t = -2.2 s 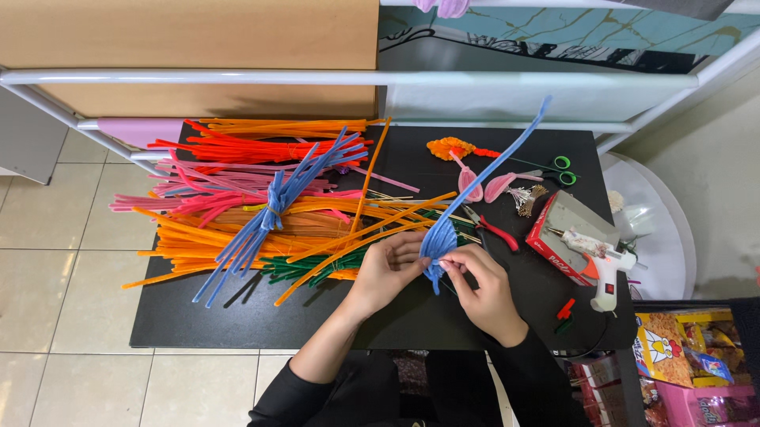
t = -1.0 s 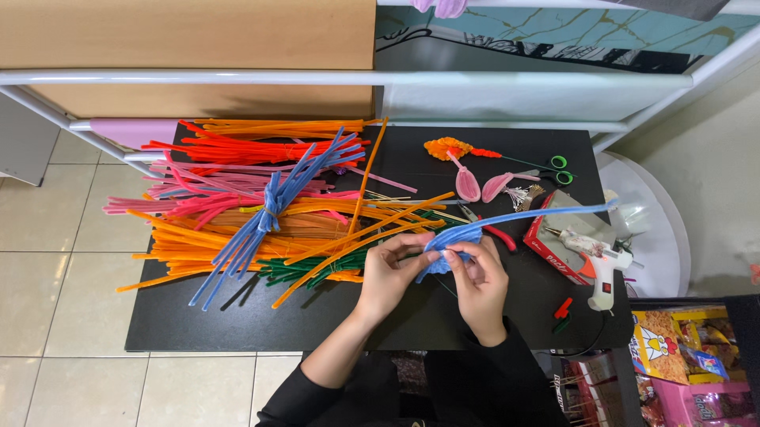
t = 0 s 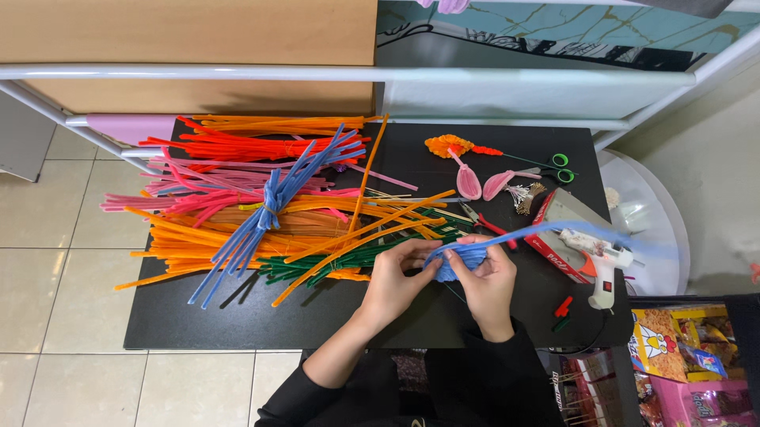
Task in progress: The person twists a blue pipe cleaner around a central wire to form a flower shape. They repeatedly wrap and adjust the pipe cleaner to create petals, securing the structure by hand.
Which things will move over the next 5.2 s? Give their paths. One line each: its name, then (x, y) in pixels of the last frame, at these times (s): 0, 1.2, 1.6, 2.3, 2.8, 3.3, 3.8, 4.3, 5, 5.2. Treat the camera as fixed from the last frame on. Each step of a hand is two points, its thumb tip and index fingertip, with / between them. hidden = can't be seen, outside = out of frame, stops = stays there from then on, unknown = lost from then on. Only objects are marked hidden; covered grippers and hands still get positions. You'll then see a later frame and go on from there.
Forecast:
blue pipe cleaner petal with long tail: (458, 257) (456, 263) (461, 267) (457, 272) (454, 276) (454, 272) (452, 273) (457, 272) (452, 277) (443, 277)
left hand: (443, 266)/(441, 244) (441, 271)/(442, 255) (442, 275)/(447, 261) (438, 285)/(443, 267) (439, 289)/(446, 276) (437, 285)/(438, 272) (430, 285)/(434, 270) (432, 281)/(437, 267) (430, 275)/(432, 267) (427, 271)/(429, 271)
right hand: (447, 254)/(457, 243) (478, 248)/(467, 245) (484, 249)/(471, 247) (482, 255)/(470, 253) (480, 258)/(467, 257) (479, 256)/(468, 251) (445, 270)/(467, 253) (456, 259)/(479, 264) (446, 266)/(463, 275) (438, 269)/(451, 277)

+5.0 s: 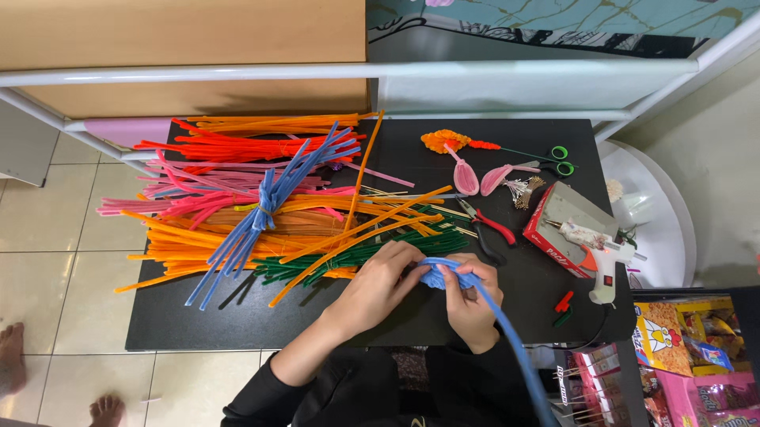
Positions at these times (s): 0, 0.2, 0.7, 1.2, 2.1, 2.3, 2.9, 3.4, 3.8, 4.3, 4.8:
left hand: (424, 272)/(427, 265) (421, 269)/(424, 269) (430, 288)/(432, 272) (436, 279)/(435, 269) (440, 274)/(439, 272) (435, 283)/(439, 284) (439, 288)/(436, 254) (429, 273)/(432, 264) (433, 271)/(437, 262) (428, 277)/(434, 264) (420, 281)/(429, 268)
right hand: (441, 264)/(458, 272) (433, 267)/(446, 274) (443, 267)/(457, 272) (455, 262)/(468, 268) (454, 260)/(468, 274) (454, 260)/(471, 264) (447, 260)/(462, 262) (453, 260)/(466, 264) (446, 268)/(462, 275) (446, 266)/(460, 273) (443, 266)/(454, 275)

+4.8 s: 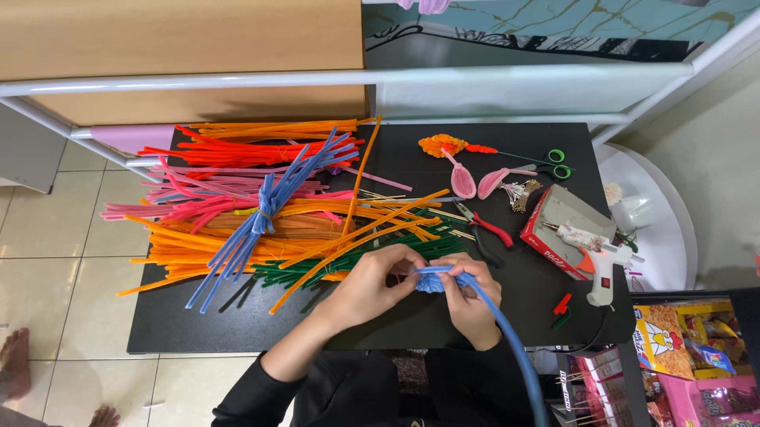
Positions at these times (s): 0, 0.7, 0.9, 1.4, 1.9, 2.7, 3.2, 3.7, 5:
blue pipe cleaner petal with long tail: (436, 279) (442, 281) (443, 283) (447, 291) (448, 288) (444, 277) (447, 267) (447, 260) (446, 258)
left hand: (416, 282)/(425, 270) (420, 280)/(429, 270) (422, 283)/(427, 278) (422, 288)/(425, 286) (422, 294)/(426, 288) (420, 280)/(423, 276) (433, 278)/(431, 267) (438, 273)/(433, 265) (440, 272)/(434, 268)
right hand: (439, 268)/(449, 277) (447, 269)/(464, 273) (443, 270)/(464, 277) (432, 287)/(461, 277) (435, 287)/(471, 286) (447, 266)/(452, 265) (468, 239)/(453, 241) (462, 228)/(443, 242) (472, 228)/(449, 238)

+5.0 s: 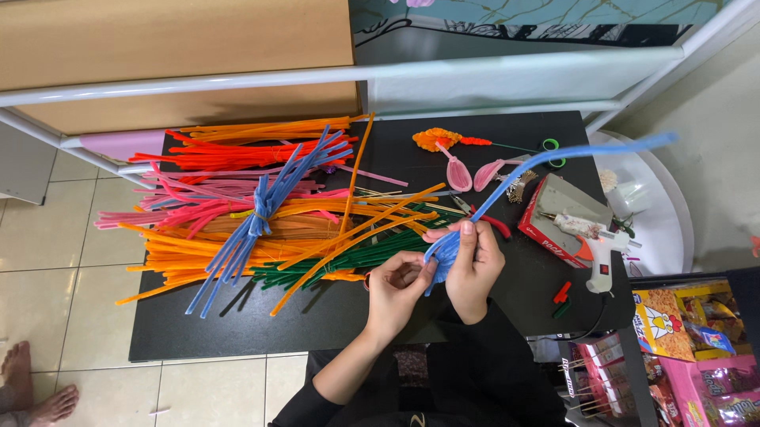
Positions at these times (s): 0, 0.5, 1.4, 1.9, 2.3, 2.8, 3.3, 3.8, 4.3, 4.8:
blue pipe cleaner petal with long tail: (444, 253) (445, 251) (441, 252) (444, 251) (433, 251) (428, 249) (424, 260) (427, 262) (431, 269) (431, 273)
left hand: (439, 267)/(433, 263) (446, 266)/(442, 261) (436, 272)/(429, 263) (433, 269)/(437, 268) (420, 255)/(423, 251) (410, 255)/(411, 247) (414, 244)/(422, 242) (420, 248)/(422, 243) (426, 263)/(426, 252) (425, 268)/(425, 256)
right hand: (469, 221)/(446, 232) (462, 220)/(441, 235) (461, 223)/(440, 235) (465, 215)/(444, 230) (446, 222)/(438, 226) (451, 224)/(471, 226) (435, 230)/(431, 224) (428, 233)/(425, 224) (438, 236)/(427, 230) (444, 235)/(436, 237)

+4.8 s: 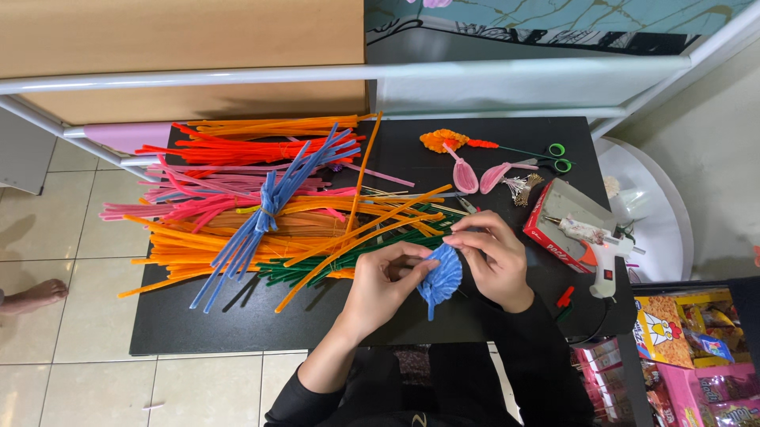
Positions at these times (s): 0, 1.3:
right hand: (455, 237)/(447, 238) (447, 254)/(445, 245)

